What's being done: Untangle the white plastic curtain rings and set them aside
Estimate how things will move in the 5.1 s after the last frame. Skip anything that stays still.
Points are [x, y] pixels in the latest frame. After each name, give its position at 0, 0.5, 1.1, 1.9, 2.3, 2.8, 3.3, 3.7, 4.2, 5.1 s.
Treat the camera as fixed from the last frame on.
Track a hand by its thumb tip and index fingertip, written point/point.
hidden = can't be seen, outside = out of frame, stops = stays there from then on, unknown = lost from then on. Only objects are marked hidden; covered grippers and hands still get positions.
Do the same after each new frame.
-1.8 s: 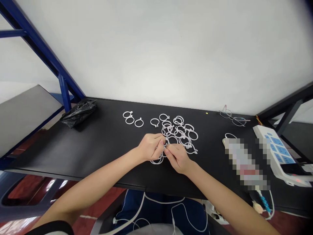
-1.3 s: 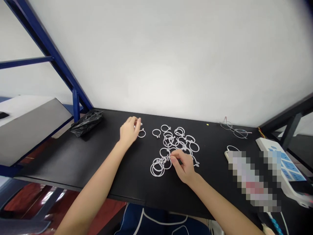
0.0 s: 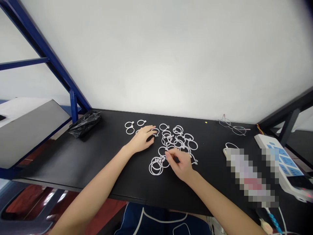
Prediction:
white plastic curtain ring: [155, 132] [157, 136] [162, 149] [161, 151] [145, 129] [144, 129] [153, 125] [149, 126] [142, 128] hidden
left hand: [153, 137]/[157, 133] [160, 137]/[160, 137] [170, 156]/[163, 146] [162, 145]/[160, 154] [153, 130]/[149, 127] [144, 130]/[148, 125] [149, 133]/[154, 128] [149, 133]/[152, 131] [145, 130]/[144, 129] [155, 132]/[157, 128]
right hand: [167, 153]/[169, 159] [170, 152]/[168, 151] [169, 150]/[166, 146] [165, 154]/[164, 153] [170, 150]/[169, 143] [170, 150]/[168, 146] [170, 150]/[168, 147] [171, 149]/[169, 146] [170, 129]/[168, 127] [172, 130]/[172, 130]

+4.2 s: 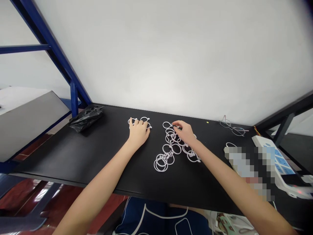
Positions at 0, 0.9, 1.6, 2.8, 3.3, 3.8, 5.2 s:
white plastic curtain ring: [167, 125] [173, 124] [168, 140] [167, 141] [170, 141] [169, 139] [140, 123]
left hand: [149, 127]/[148, 127] [161, 130]/[163, 126] [170, 144]/[171, 141] [174, 146]/[171, 143] [174, 144]/[172, 143] [175, 144]/[173, 139] [146, 123]/[142, 120]
right hand: [174, 128]/[172, 126] [177, 128]/[177, 128] [170, 148]/[170, 145] [172, 148]/[169, 148] [174, 144]/[171, 145] [175, 142]/[170, 142] [172, 139]/[170, 137]

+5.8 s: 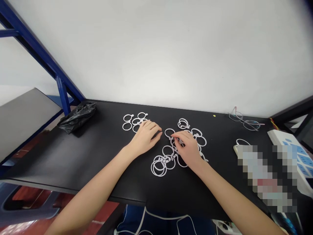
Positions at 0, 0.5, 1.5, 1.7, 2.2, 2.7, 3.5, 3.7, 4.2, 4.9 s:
white plastic curtain ring: [175, 140] [174, 139] [162, 133] [163, 133] [168, 138] [171, 134] [166, 144] [164, 142] [159, 138] [157, 136]
white plastic curtain ring: hidden [176, 148] [168, 140] [168, 140] [168, 143] [167, 140] [171, 148] [171, 147] [169, 146] [170, 143]
left hand: [160, 132]/[162, 133] [174, 143]/[175, 145] [171, 142]/[166, 135] [171, 140]/[170, 134] [169, 140]/[173, 135] [169, 135]/[172, 136] [175, 151]/[177, 139] [173, 145]/[173, 138] [167, 137]/[166, 135] [170, 137]/[163, 132]
right hand: [177, 137]/[171, 137] [180, 137]/[178, 137] [172, 141]/[171, 139] [172, 142]/[170, 139] [172, 141]/[170, 139] [175, 138]/[173, 140] [169, 143]/[170, 149] [168, 142]/[172, 151] [165, 146]/[166, 145] [169, 144]/[166, 142]

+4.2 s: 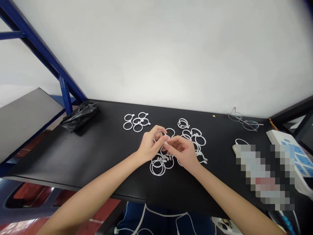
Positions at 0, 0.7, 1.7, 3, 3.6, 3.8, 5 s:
white plastic curtain ring: [159, 137] [158, 134] [116, 133] stops
white plastic curtain ring: [169, 145] [171, 142] [168, 136] [170, 142] [163, 134] [152, 129] hidden
white plastic curtain ring: hidden hidden [166, 150] [166, 150] [166, 150] [166, 150] [169, 144]
left hand: [168, 136]/[166, 134] [170, 136]/[163, 131] [135, 129]/[131, 121] [174, 139]/[174, 143] [168, 132]/[165, 136] [159, 131]/[156, 128] [144, 137]/[146, 138]
right hand: [165, 145]/[166, 144] [169, 142]/[166, 141] [169, 142]/[167, 142] [176, 140]/[172, 142] [176, 135]/[174, 135] [170, 141]/[168, 141] [175, 139]/[172, 140]

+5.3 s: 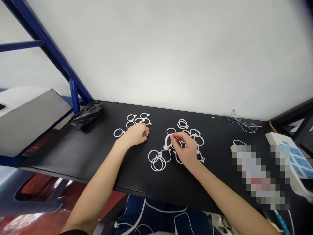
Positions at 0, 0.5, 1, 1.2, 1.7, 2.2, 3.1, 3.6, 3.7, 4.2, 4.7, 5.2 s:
white plastic curtain ring: [168, 142] [175, 138] [170, 138] [169, 137] [169, 137] [161, 144] [122, 120] [122, 124] stops
left hand: [142, 135]/[145, 138] [175, 149]/[178, 131] [174, 147]/[174, 134] [173, 144]/[173, 132] [172, 140]/[175, 138] [170, 137]/[166, 146] [123, 119]/[121, 117] [125, 121]/[121, 118] [136, 119]/[133, 117] [161, 132]/[162, 132] [162, 132]/[164, 133] [166, 136]/[169, 130]
right hand: [173, 137]/[171, 137] [168, 138]/[168, 144] [170, 135]/[170, 141] [178, 132]/[174, 134] [178, 134]/[175, 137] [171, 137]/[170, 142] [174, 135]/[172, 139] [179, 132]/[177, 136] [180, 131]/[179, 129] [176, 134]/[175, 132] [181, 132]/[175, 133] [182, 131]/[177, 131]

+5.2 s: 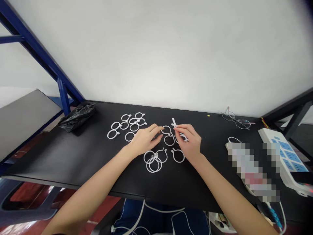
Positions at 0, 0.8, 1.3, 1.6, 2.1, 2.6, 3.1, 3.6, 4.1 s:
white plastic curtain ring: [174, 123] [166, 131] [162, 129] [156, 124] [153, 122] [152, 135] [156, 139] hidden hidden
white plastic curtain ring: [175, 126] [164, 135] [161, 133] [161, 132] [161, 131] [166, 128] [165, 129] [160, 132] [158, 134]
left hand: [161, 136]/[164, 129] [162, 136]/[164, 134] [160, 128]/[158, 129] [155, 122]/[151, 123] [153, 120]/[149, 121] [159, 133]/[157, 127] [159, 136]/[159, 130] [166, 145]/[169, 126] [166, 143]/[167, 131]
right hand: [177, 130]/[173, 131] [171, 138]/[169, 137] [168, 138]/[166, 138] [168, 137]/[165, 139] [169, 137]/[166, 139] [174, 135]/[170, 135] [173, 135]/[169, 135] [168, 139]/[165, 138] [166, 141]/[162, 139]

